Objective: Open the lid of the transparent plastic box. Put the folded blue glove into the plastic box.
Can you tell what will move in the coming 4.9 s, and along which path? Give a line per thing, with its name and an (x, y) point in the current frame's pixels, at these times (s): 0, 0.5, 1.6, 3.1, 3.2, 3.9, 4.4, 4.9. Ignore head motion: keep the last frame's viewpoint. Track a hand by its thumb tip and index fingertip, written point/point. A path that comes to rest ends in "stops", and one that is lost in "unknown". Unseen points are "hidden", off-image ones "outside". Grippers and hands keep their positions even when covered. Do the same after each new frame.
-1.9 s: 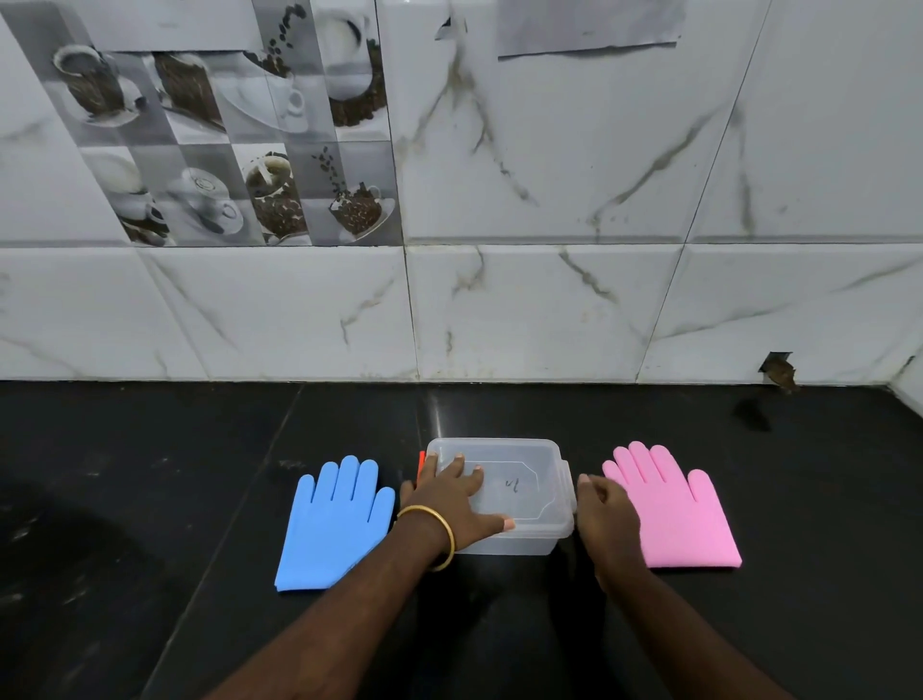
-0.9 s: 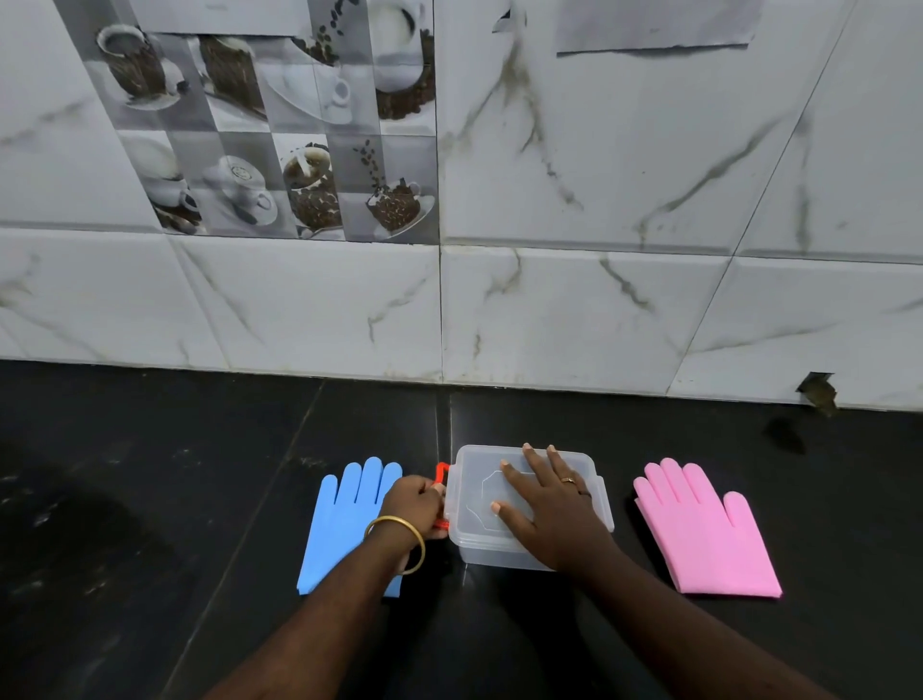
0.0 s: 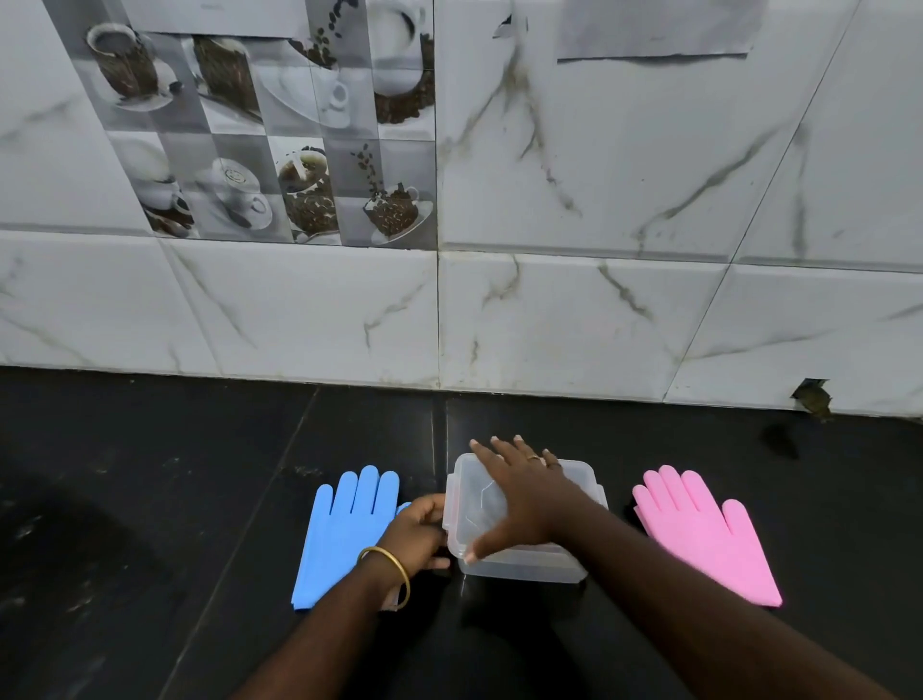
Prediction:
transparent plastic lid: (522, 504) (525, 510) (526, 508) (538, 404) (534, 405) (519, 445) (513, 450) (513, 450)
left hand: (450, 531)/(461, 507) (445, 531)/(463, 521) (445, 524)/(460, 522) (464, 421)/(467, 415) (463, 425)/(464, 414) (456, 472)/(453, 464) (402, 475)/(396, 459) (347, 556)/(294, 554)
right hand: (469, 555)/(475, 441) (464, 564)/(450, 472) (461, 563)/(446, 475) (584, 424)/(585, 391) (584, 415)/(581, 400) (572, 437)/(569, 463) (561, 437)/(591, 429) (482, 447)/(511, 415)

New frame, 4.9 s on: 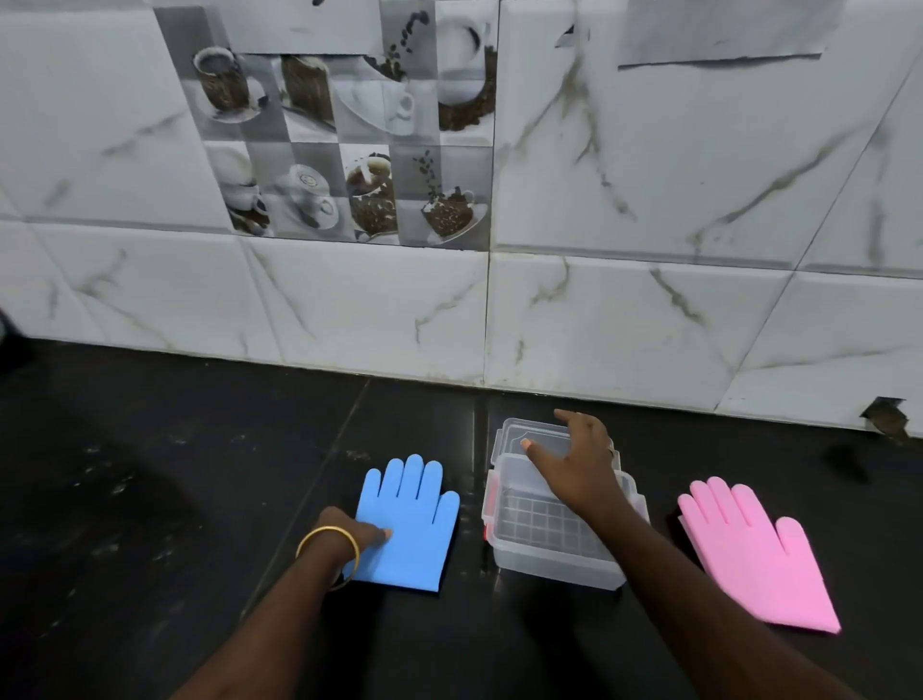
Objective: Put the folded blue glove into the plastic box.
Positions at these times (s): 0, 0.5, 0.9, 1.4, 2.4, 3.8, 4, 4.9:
folded blue glove: (402, 527) (410, 521) (447, 423) (520, 460) (612, 425) (561, 485) (560, 494) (567, 491)
left hand: (393, 537)/(344, 531) (393, 530)/(388, 525) (427, 411)/(446, 401) (492, 429)/(515, 436) (588, 434)/(605, 418) (509, 418)/(560, 453) (526, 445)/(564, 475) (532, 468)/(567, 482)
right hand: (526, 441)/(555, 413) (471, 481)/(488, 459) (503, 462)/(424, 523) (573, 420)/(541, 423) (698, 373)/(623, 392) (595, 489)/(622, 469) (581, 509)/(604, 478) (585, 530)/(568, 481)

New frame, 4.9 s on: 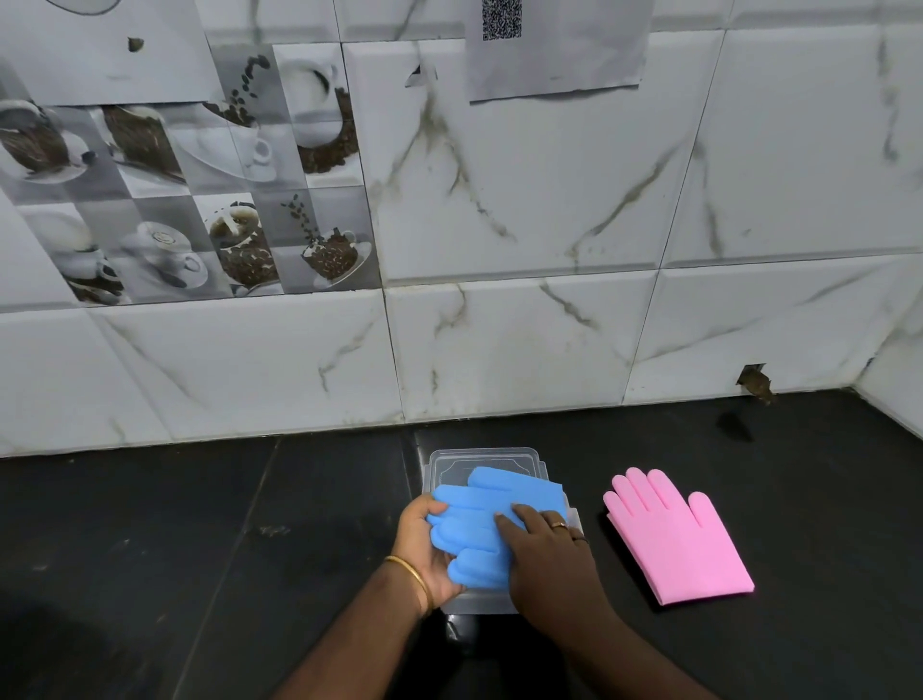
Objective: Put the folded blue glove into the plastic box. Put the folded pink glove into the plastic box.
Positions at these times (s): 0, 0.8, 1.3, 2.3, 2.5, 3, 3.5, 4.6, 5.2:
folded blue glove: (495, 524) (493, 541) (503, 551) (508, 554) (510, 559) (512, 553) (508, 574) stops
folded pink glove: (679, 540) (679, 540) (679, 540) (679, 540) (679, 540) (679, 540) (695, 530) (684, 515) (608, 427)
left hand: (457, 508)/(495, 512) (463, 522)/(457, 559) (476, 571)/(477, 537) (489, 575)/(487, 519) (492, 578)/(489, 522) (487, 569)/(481, 524) (676, 573)/(657, 551) (688, 573)/(675, 554) (560, 464)/(640, 517)
right hand: (519, 558)/(497, 510) (515, 566)/(503, 544) (531, 558)/(508, 530) (524, 545)/(514, 523) (524, 552)/(506, 520) (542, 533)/(521, 507) (697, 550)/(694, 549) (684, 544)/(683, 534) (625, 434)/(616, 428)

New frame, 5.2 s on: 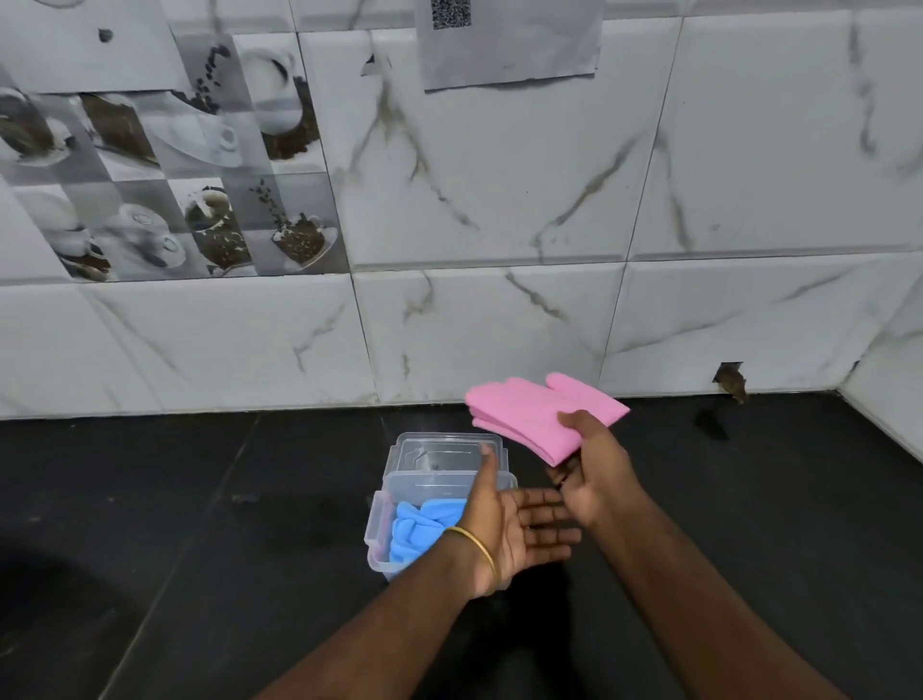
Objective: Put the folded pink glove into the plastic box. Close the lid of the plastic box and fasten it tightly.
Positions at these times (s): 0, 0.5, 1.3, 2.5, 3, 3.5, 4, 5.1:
folded pink glove: (545, 414) (449, 478) (445, 508) (454, 520) (455, 530) (454, 533) (457, 537) (445, 528)
left hand: (493, 447)/(569, 502) (385, 426)/(438, 453) (419, 512)/(432, 506) (438, 557)/(445, 501) (433, 563)/(453, 494) (437, 564)/(455, 495) (439, 572)/(450, 502) (396, 444)/(392, 470)
right hand: (556, 421)/(553, 415) (483, 485)/(476, 479) (470, 529)/(467, 490) (469, 522)/(467, 491) (469, 520)/(461, 488) (461, 517)/(459, 493) (487, 547)/(464, 502) (482, 447)/(500, 460)

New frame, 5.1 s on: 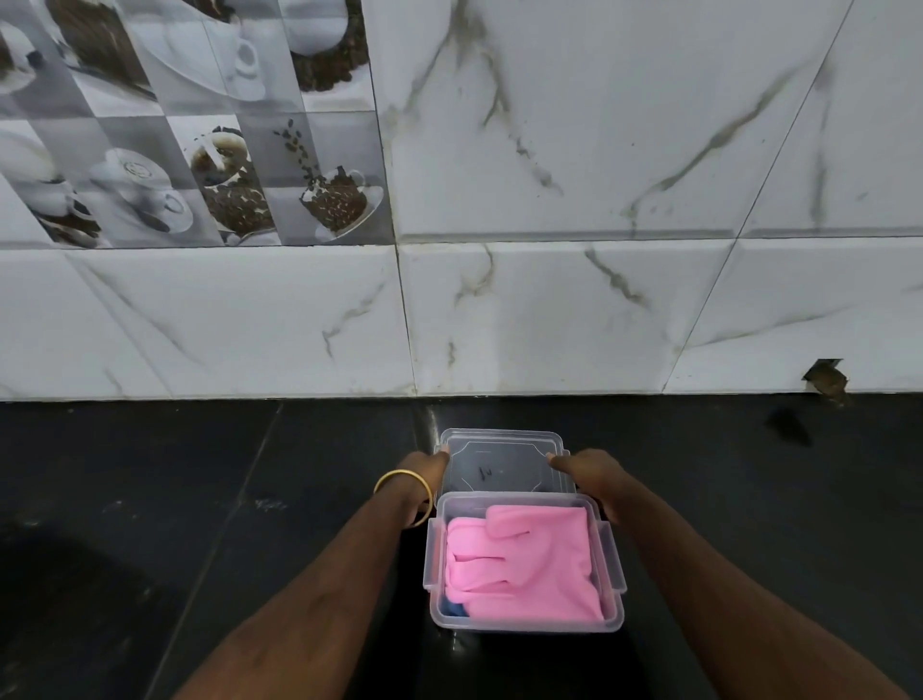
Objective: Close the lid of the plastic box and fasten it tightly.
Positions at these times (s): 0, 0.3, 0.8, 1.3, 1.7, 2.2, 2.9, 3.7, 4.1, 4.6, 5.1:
transparent plastic lid: (502, 465) (509, 431) (517, 448) (520, 551) (521, 559) (521, 557) (521, 545) (502, 487) stops
left hand: (446, 448)/(439, 475) (435, 398)/(442, 433) (430, 413)/(426, 444) (443, 547)/(430, 547) (444, 561)/(432, 561) (456, 552)/(437, 534) (515, 548)/(487, 480) (464, 467)/(436, 426) (464, 468)/(431, 491) (441, 464)/(426, 472) (438, 474)/(434, 467)
right hand: (548, 456)/(564, 468) (561, 429)/(561, 423) (627, 436)/(611, 432) (602, 542)/(610, 517) (602, 556)/(606, 529) (600, 549)/(600, 529) (533, 533)/(559, 475) (521, 475)/(543, 427) stops

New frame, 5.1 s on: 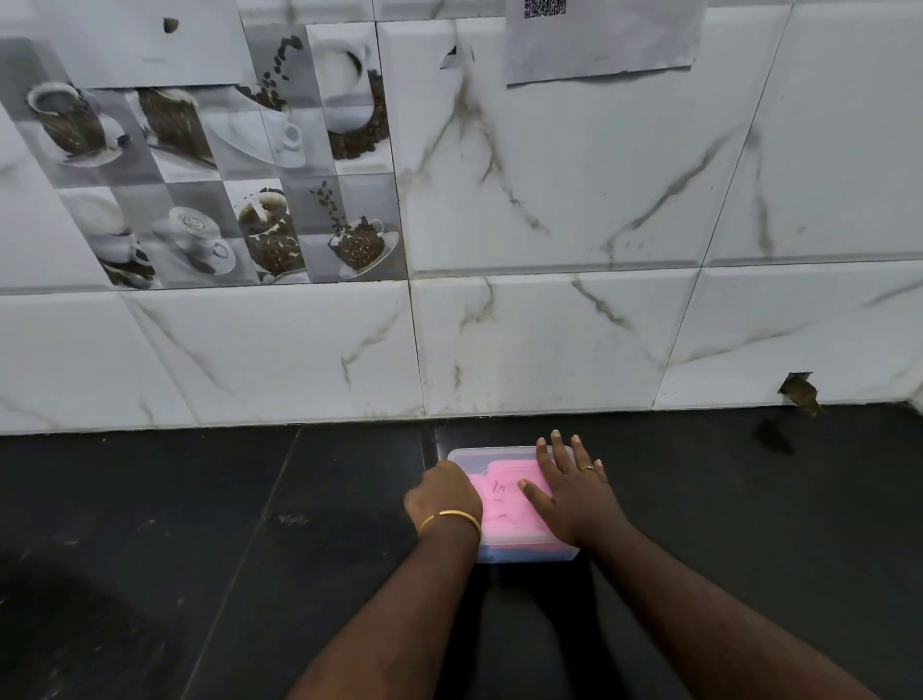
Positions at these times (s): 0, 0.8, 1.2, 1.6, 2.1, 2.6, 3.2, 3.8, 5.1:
transparent plastic lid: (512, 494) (512, 494) (512, 494) (512, 494) (512, 494) (512, 494) (520, 497) (513, 470) (512, 411)
transparent plastic box with red latches: (512, 514) (512, 514) (512, 514) (512, 514) (512, 514) (512, 514) (519, 516) (513, 487) (512, 431)
folded blue glove: (512, 554) (512, 554) (512, 554) (512, 554) (512, 554) (512, 554) (515, 559) (508, 526) (508, 462)
folded pink glove: (511, 501) (511, 501) (511, 501) (511, 501) (511, 501) (511, 501) (522, 506) (515, 477) (513, 413)
left hand: (450, 482)/(445, 477) (511, 485)/(488, 445) (512, 485)/(487, 445) (511, 484)/(487, 444) (512, 483)/(487, 444) (509, 484)/(486, 445) (490, 535)/(459, 507) (484, 503)/(453, 491) (487, 438)/(456, 426)
right hand: (524, 479)/(542, 438) (562, 471)/(585, 492) (563, 468)/(588, 489) (569, 481)/(587, 473) (575, 490)/(591, 465) (571, 489)/(588, 464) (557, 548)/(576, 495) (553, 503)/(568, 472) (542, 438)/(561, 420)

